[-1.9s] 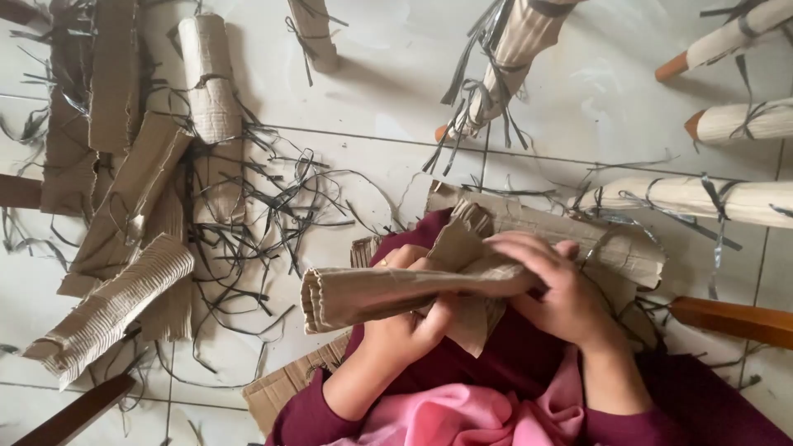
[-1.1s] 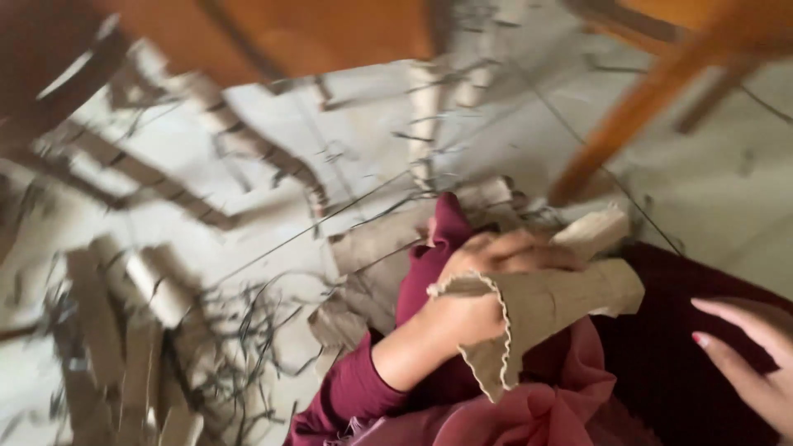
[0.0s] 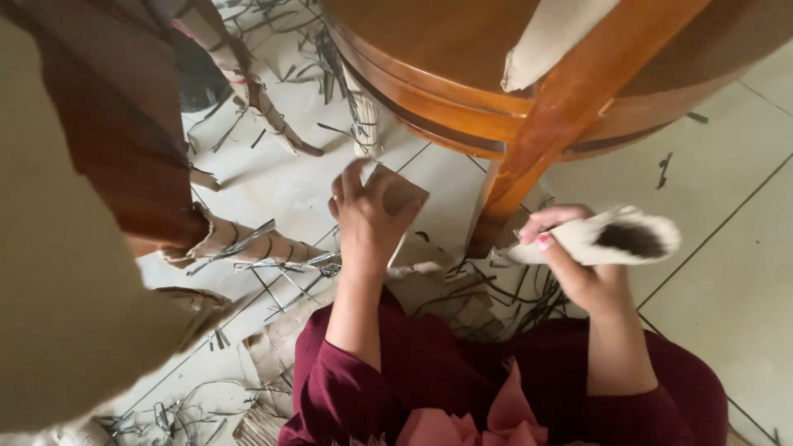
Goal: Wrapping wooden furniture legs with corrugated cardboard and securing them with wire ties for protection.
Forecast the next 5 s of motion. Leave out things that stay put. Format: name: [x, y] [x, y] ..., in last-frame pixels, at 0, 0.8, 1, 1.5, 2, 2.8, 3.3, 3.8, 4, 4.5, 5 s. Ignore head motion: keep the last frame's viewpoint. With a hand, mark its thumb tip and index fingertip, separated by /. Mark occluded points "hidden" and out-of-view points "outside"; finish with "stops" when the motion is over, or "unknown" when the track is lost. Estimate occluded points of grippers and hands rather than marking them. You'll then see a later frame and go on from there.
corrugated cardboard sleeve: [595, 240] [551, 225] [526, 215] [507, 205] [497, 211] [493, 220] [493, 220] [507, 214] [509, 209] [508, 212] [502, 213]
rolled corrugated cardboard piece: [403, 211] [368, 203] stops
gray plastic tie strip: hidden hidden hidden hidden hidden [543, 215] [546, 224] [553, 204] [554, 193] [431, 170] [485, 180]
left hand: [425, 203]/[403, 181] [489, 257]/[495, 254] [479, 248]/[482, 243] [501, 241]/[473, 217] [492, 249]/[463, 187] [465, 219]/[465, 193] [463, 215]/[470, 192] [491, 219]/[493, 190] [515, 205]/[513, 178] [491, 168]/[487, 149] [471, 204]/[464, 197]
right hand: [532, 241]/[531, 216] [520, 234]/[541, 215] [512, 223]/[554, 188] [525, 204]/[567, 175] [555, 246]/[557, 232] [558, 213]/[554, 208] [561, 233]/[576, 228] [553, 217]/[555, 193] [553, 208]/[548, 182] [533, 196]/[550, 185] [532, 193]/[567, 188]

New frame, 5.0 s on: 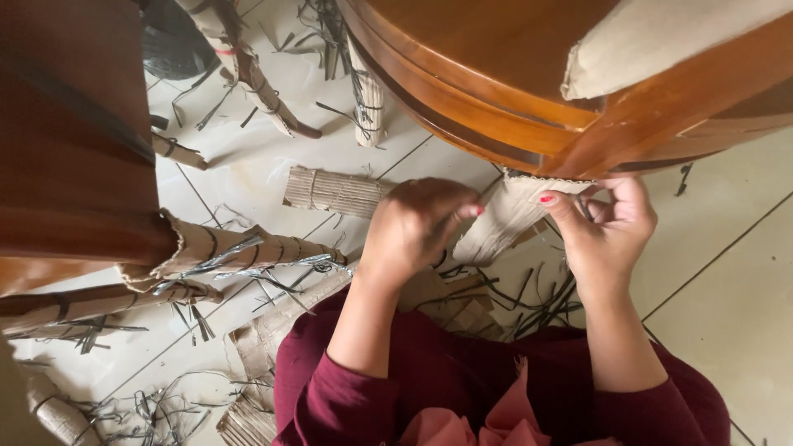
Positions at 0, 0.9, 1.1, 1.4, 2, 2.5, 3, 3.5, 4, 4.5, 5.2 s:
corrugated cardboard sleeve: [511, 213] [545, 204] stops
gray plastic tie strip: [496, 180] [593, 225] [574, 222] [561, 223] [561, 216] [539, 198] [528, 216] [541, 205] [556, 237] [550, 215] [568, 233]
left hand: [481, 208]/[472, 199] [550, 242]/[568, 222] [547, 238]/[562, 228] [543, 242]/[559, 238] [536, 259]/[548, 253] [497, 217]/[499, 209] [522, 224]/[508, 220] [507, 221]/[505, 199] [535, 222]/[545, 218] [543, 222]/[560, 214] [543, 227]/[563, 206]
right hand: [547, 195]/[586, 190] [556, 268]/[561, 264] [581, 229]/[588, 223] [564, 221]/[575, 218] [566, 232]/[559, 237] [605, 182]/[588, 200] [586, 228]/[578, 230] [566, 199]/[575, 198] [550, 213]/[564, 207] [560, 208]/[573, 203] [540, 259]/[540, 254]

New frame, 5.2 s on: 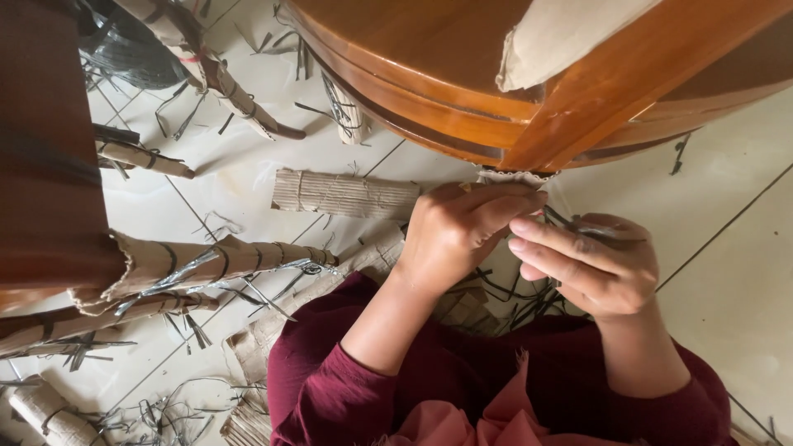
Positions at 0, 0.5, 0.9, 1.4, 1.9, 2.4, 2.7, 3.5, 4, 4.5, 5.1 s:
gray plastic tie strip: [555, 218] [544, 205] [534, 200] [547, 182] [522, 203] [520, 192] [523, 188] [555, 179] stops
gray plastic tie strip: hidden hidden hidden hidden hidden hidden hidden [479, 266] [477, 269] [501, 264] [487, 255]
left hand: [518, 214]/[534, 191] [527, 212]/[531, 192] [516, 195]/[525, 173] [512, 199]/[496, 181] [514, 207]/[491, 171] [495, 206]/[474, 189] [481, 193]/[468, 175] [446, 290]/[441, 269] [464, 279]/[466, 258] [471, 270]/[474, 281] [474, 252]/[480, 240]
right hand: [518, 247]/[518, 242] [541, 198]/[559, 200] [538, 196]/[537, 200] [545, 191]/[537, 193] [531, 213]/[534, 197] [551, 192]/[549, 197] [577, 175]/[588, 164] [514, 278]/[505, 272] [489, 268]/[493, 270] [569, 230]/[560, 230] [504, 271]/[499, 251]

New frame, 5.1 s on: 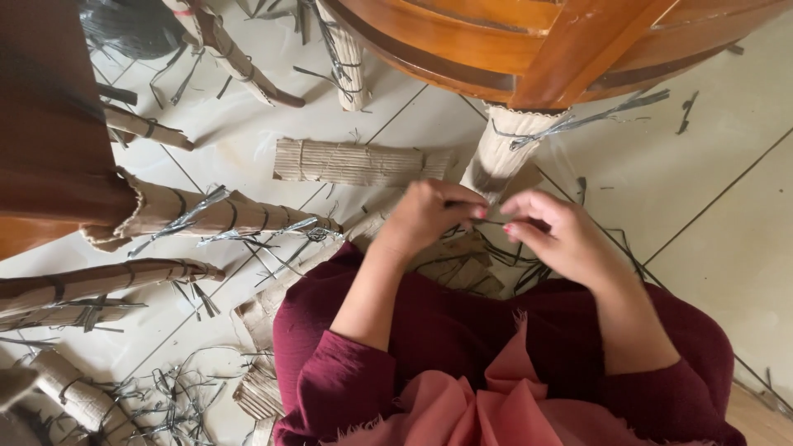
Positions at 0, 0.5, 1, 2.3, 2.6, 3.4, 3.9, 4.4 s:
gray plastic tie strip: [493, 218] [615, 147] [446, 130] [515, 192] [512, 194] [512, 190] [505, 175] [516, 167]
left hand: [481, 216]/[486, 203] [456, 175]/[458, 164] [470, 128]/[490, 126] [497, 187]/[515, 189] [498, 197]/[511, 201] [498, 200]/[507, 207] [475, 177]/[479, 178] [492, 178]/[487, 175]
right hand: [511, 234]/[506, 214] [636, 170]/[637, 158] [551, 140]/[545, 156] [521, 176]/[525, 180] [527, 187]/[527, 194] [522, 194]/[535, 177] [551, 180]/[552, 171] [555, 162]/[542, 162]

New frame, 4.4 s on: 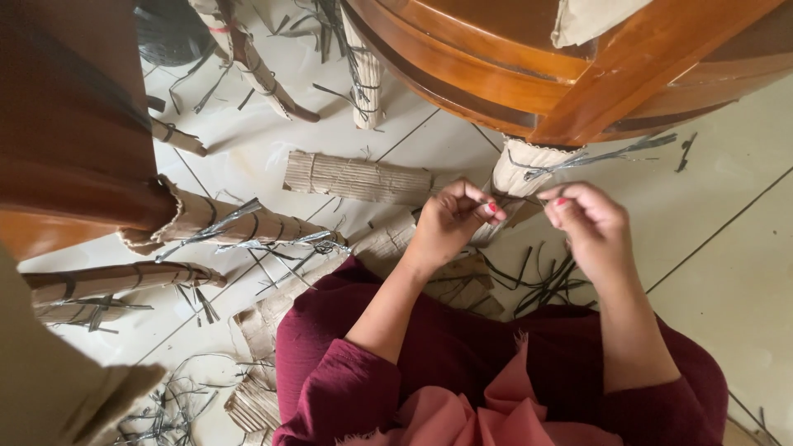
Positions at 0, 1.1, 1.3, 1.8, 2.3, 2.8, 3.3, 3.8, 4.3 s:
gray plastic tie strip: [518, 198] [535, 198] [546, 206] [536, 221] [533, 219] [529, 219] [520, 207] [522, 210] [517, 213]
left hand: [495, 206]/[491, 204] [519, 221]/[523, 220] [530, 223]/[533, 217] [527, 219]/[537, 214] [524, 212]/[533, 206] [499, 222]/[499, 203] [509, 238]/[509, 231] [514, 222]/[471, 193] [513, 221]/[463, 188]
right hand: [555, 196]/[542, 195] [546, 192]/[548, 195] [547, 197]/[551, 197] [532, 226]/[535, 224] [538, 211]/[542, 211] [529, 215]/[525, 212] [518, 217]/[520, 218] [527, 213]/[527, 223] [515, 219]/[517, 214]

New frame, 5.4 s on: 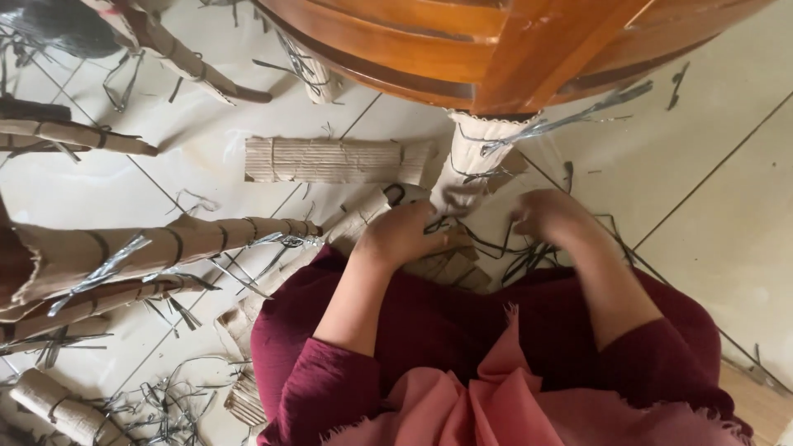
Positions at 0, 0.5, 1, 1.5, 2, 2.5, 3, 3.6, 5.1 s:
dark plastic tie strip: [477, 240] [458, 228] [505, 224] [495, 235] [489, 221] [515, 193] [529, 164] [468, 189] [480, 212]
left hand: [452, 240]/[429, 218] [419, 214]/[433, 208] [477, 247]/[489, 194] [488, 234]/[484, 250] [477, 216]/[478, 234] [430, 217]/[431, 200] [456, 160]/[466, 129] [433, 188]/[435, 190] [473, 221]/[481, 225]
right hand: [514, 225]/[519, 214] [498, 249]/[506, 250] [547, 262]/[552, 256] [507, 249]/[497, 230] [506, 234]/[500, 232] [591, 189]/[597, 189] [525, 160]/[515, 162] [512, 178]/[512, 183] [487, 211]/[482, 202]

